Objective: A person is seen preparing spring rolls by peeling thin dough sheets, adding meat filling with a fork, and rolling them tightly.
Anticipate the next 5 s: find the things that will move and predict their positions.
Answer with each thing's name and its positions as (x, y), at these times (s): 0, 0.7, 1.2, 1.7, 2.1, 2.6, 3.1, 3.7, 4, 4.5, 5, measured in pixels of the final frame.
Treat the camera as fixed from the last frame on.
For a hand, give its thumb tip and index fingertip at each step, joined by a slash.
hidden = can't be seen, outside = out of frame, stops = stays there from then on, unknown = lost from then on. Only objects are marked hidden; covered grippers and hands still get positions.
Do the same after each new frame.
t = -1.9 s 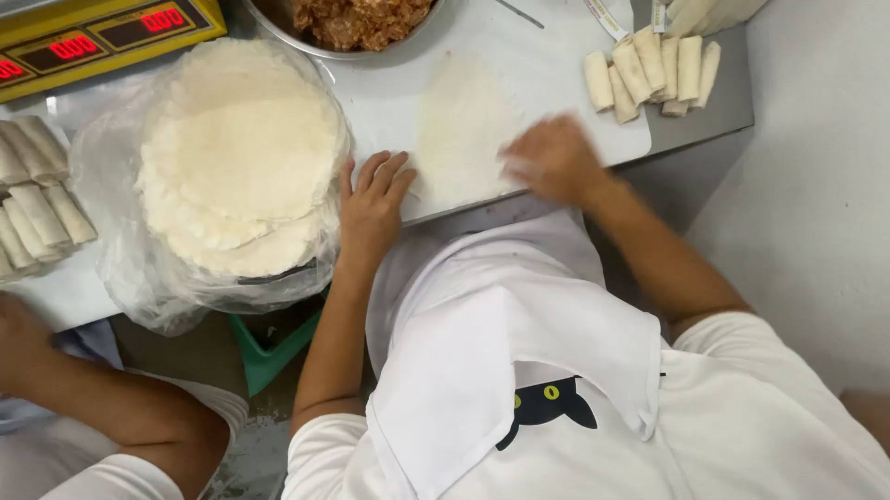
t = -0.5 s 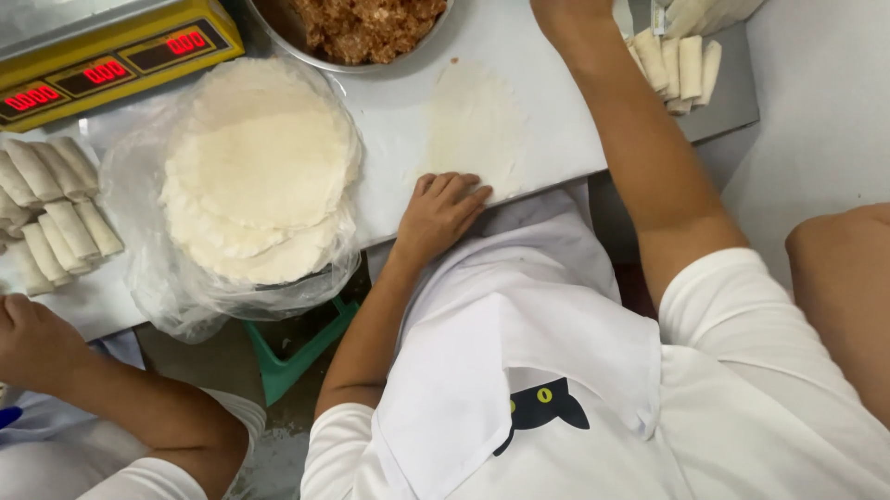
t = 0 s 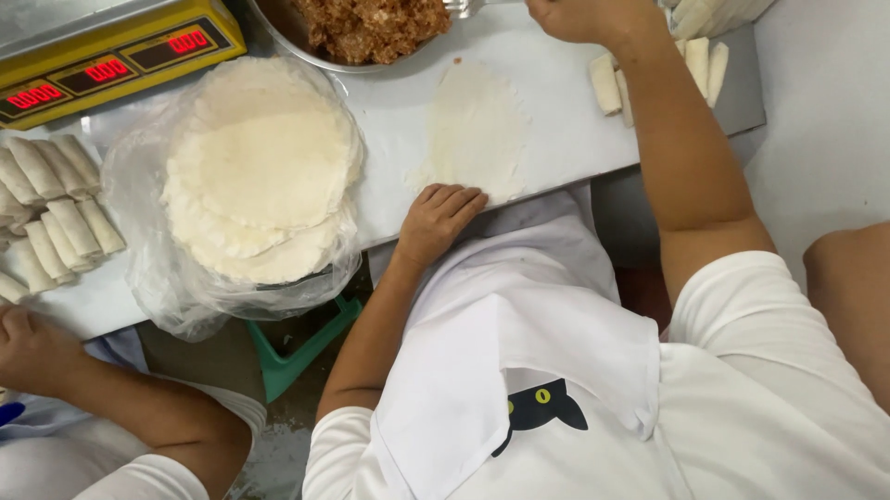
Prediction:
metal fork: hidden (523, 159) (513, 116) (502, 19) stops
thin spring roll wrapper: (474, 129) (474, 129) (474, 129) (474, 129) (474, 129) (471, 119) (474, 122) (481, 119) (480, 116) (482, 113) (474, 116)
left hand: (480, 206)/(486, 197) (489, 198)/(450, 153) (492, 189)/(449, 142) (479, 207)/(467, 176) (465, 200)/(471, 206) (456, 146)/(455, 142) (448, 162)/(447, 152) (472, 170)/(481, 142) (465, 173)/(470, 151) (461, 163)/(474, 145) (465, 160)/(482, 142)

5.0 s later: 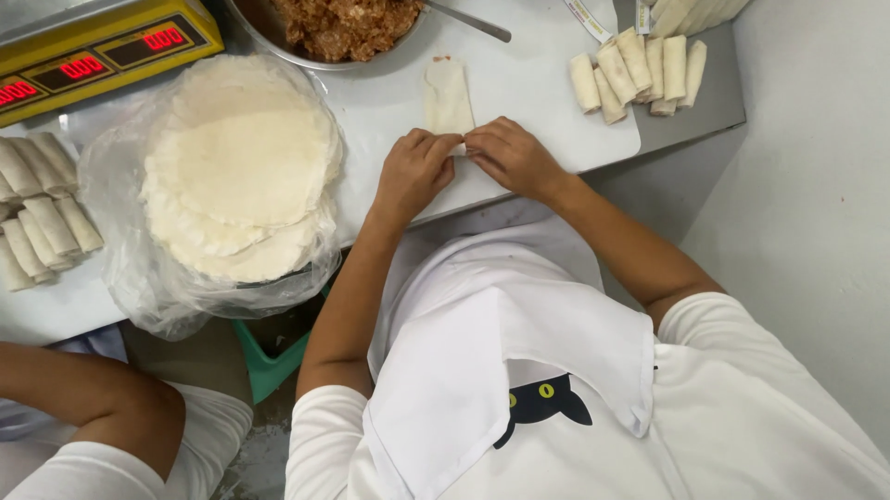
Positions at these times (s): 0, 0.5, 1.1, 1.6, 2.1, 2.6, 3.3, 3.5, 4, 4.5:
thin spring roll wrapper: (449, 111) (456, 139) (459, 146) (457, 140) (455, 129) (455, 130) (460, 98) (463, 116) (665, 56) (622, 54)
batch of round wrappers: hidden hidden hidden hidden hidden hidden hidden hidden (242, 147) (369, 136)
left hand: (447, 156)/(463, 138) (456, 201)/(468, 181) (455, 195)/(463, 174) (457, 178)/(451, 166) (452, 159)/(453, 154) (447, 155)/(450, 136) (445, 116)/(445, 87) (447, 124)/(452, 97) (337, 166)/(305, 139) (375, 188)/(381, 167)
right hand: (469, 158)/(460, 145) (443, 170)/(422, 111) (474, 134)/(474, 85) (464, 176)/(462, 163) (459, 164)/(462, 146) (460, 154)/(459, 139) (454, 115)/(460, 68) (460, 127)/(466, 105) (638, 65)/(662, 57) (433, 175)/(426, 142)

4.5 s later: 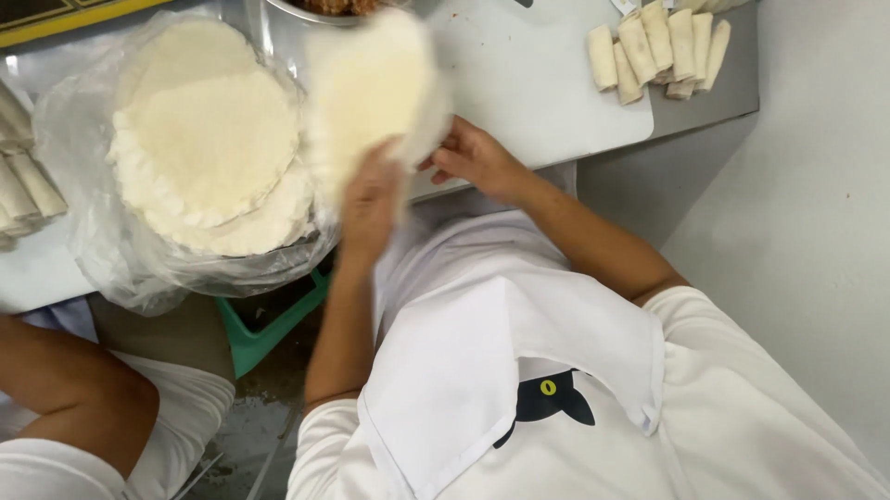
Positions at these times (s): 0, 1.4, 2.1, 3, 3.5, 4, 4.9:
thin spring roll wrapper: hidden (451, 135) (473, 114) (501, 114) (512, 118) (520, 119) (434, 109)
batch of round wrappers: (373, 108) (392, 125) (390, 121) (176, 159) stops
folded wrapper piece: hidden (346, 74) (346, 74) (346, 74) (389, 89) (179, 159) (179, 159)
left hand: (378, 166)/(385, 143) (424, 166)/(422, 136) (372, 149)/(371, 137) (385, 195)/(289, 137) (348, 140)/(357, 126) (513, 218)/(536, 173) (380, 185)/(404, 170)
right hand: (440, 155)/(434, 119) (463, 140)/(475, 114) (512, 74)/(510, 82) (533, 94)/(557, 84) (563, 110)/(583, 81) (556, 167)/(545, 147) (522, 117)/(516, 101)

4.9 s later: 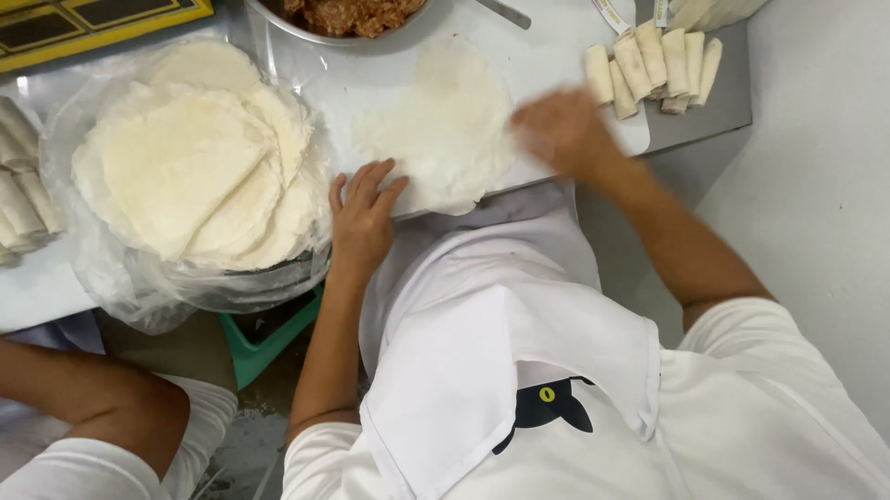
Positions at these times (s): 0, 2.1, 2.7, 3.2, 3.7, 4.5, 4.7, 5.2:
metal fork: (501, 10) hidden (504, 142) hidden hidden hidden hidden hidden
thin spring roll wrapper: (442, 128) (442, 128) (442, 128) (442, 128) (435, 107) (437, 112) (438, 109) (455, 108)
portion of meat filling: hidden hidden (463, 169) (458, 168) (455, 162) (450, 153) hidden hidden
left hand: (379, 196)/(403, 180) (490, 209)/(491, 170) (465, 172)/(460, 152) (451, 190)/(469, 181) (452, 163)/(449, 160) (431, 173)/(424, 155) (388, 175)/(392, 165) (454, 164)/(461, 144)

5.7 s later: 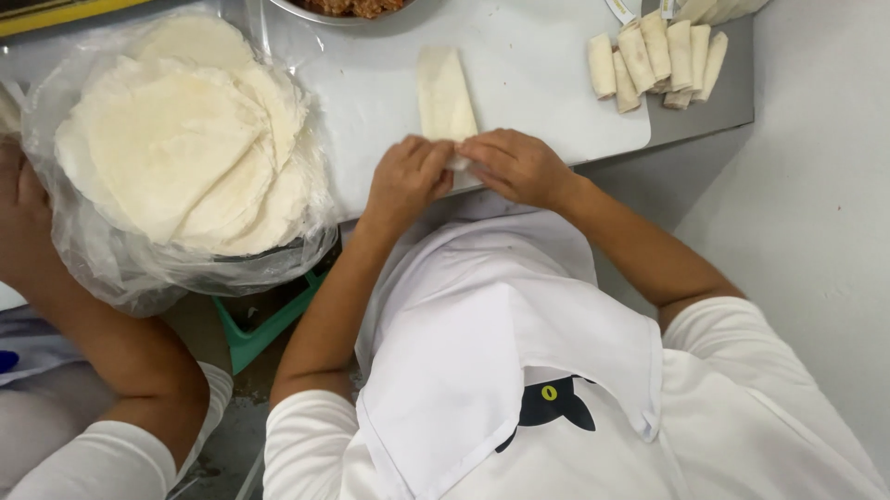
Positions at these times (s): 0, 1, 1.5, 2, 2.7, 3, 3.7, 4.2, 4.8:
thin spring roll wrapper: (448, 111) (445, 125) (443, 110) (444, 115) (443, 104) (439, 87) (580, 75) (580, 66) (580, 66)
folded wrapper piece: (175, 153) (175, 153) (175, 153) (175, 153) (175, 153) (175, 153) (175, 153) (169, 147) (422, 84)
left hand: (452, 166)/(454, 149) (447, 172)/(447, 162) (444, 141)/(439, 139) (445, 148)/(445, 138) (433, 119)/(430, 111) (423, 114)/(424, 95) (478, 135)/(489, 106) (210, 142)/(209, 146) (433, 141)/(420, 104)
right hand: (469, 174)/(454, 149) (462, 185)/(463, 159) (448, 142)/(449, 135) (449, 153)/(451, 137) (454, 123)/(454, 116) (451, 103)/(446, 87) (562, 105)/(582, 89) (547, 112)/(558, 93) (504, 92)/(506, 87)

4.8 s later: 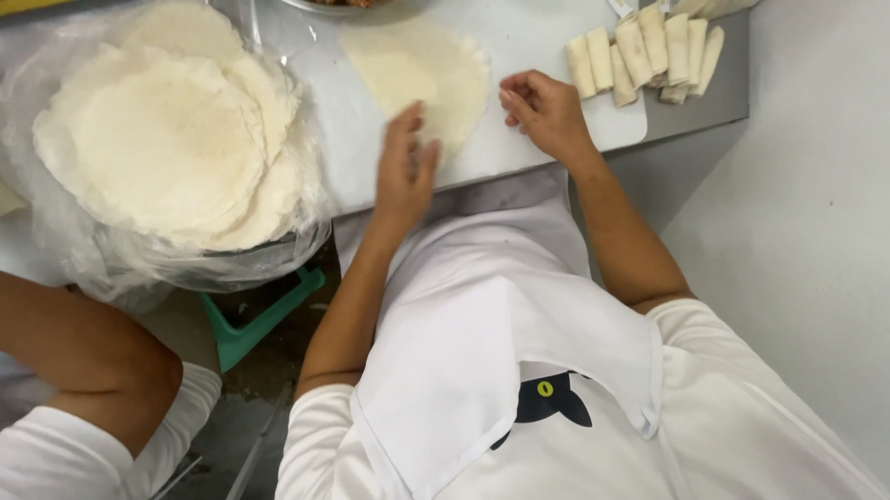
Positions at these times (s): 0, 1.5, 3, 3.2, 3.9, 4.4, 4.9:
folded wrapper piece: (421, 83) (452, 90) (507, 129) (488, 120) (460, 151) (459, 150) (460, 164)
left hand: (432, 141)/(419, 104) (406, 140)/(404, 122) (484, 135)/(474, 148) (432, 142)/(435, 143) (410, 150)/(420, 129) (431, 124)/(433, 111) (424, 137)/(420, 123)
right hand: (503, 93)/(506, 88) (457, 145)/(454, 121) (517, 133)/(529, 83) (517, 101)/(515, 91) (478, 112)/(485, 112) (482, 114)/(493, 91) (464, 120)/(457, 118)

